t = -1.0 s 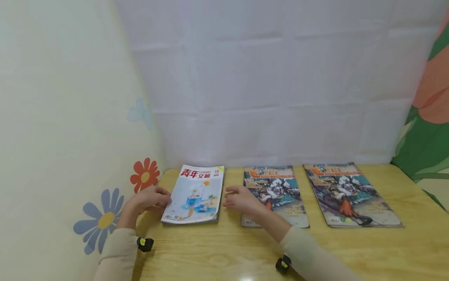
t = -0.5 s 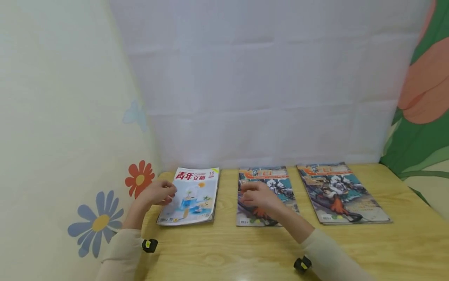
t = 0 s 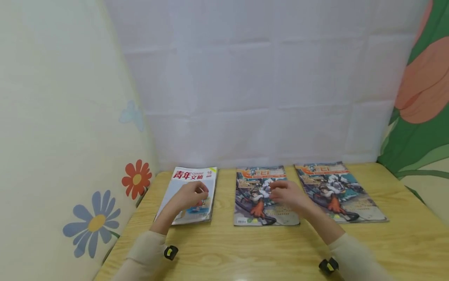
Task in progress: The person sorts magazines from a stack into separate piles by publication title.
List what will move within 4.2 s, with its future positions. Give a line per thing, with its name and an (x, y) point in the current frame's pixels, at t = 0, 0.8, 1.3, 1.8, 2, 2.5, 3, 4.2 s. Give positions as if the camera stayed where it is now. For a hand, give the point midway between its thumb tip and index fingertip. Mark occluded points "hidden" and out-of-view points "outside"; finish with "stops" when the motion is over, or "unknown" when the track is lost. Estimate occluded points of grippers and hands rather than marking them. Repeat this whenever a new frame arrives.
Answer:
comic magazine with orange title and illustrated cover: (264, 194) (264, 194) (265, 194) (264, 188) (265, 182) (264, 173) (271, 169) (329, 183)
left hand: (194, 192) (223, 191) (228, 193) (231, 191) (231, 187) (229, 181) (236, 181) (292, 196)
right hand: (256, 187) (275, 193) (276, 192) (277, 191) (277, 190) (278, 185) (290, 182) (346, 191)

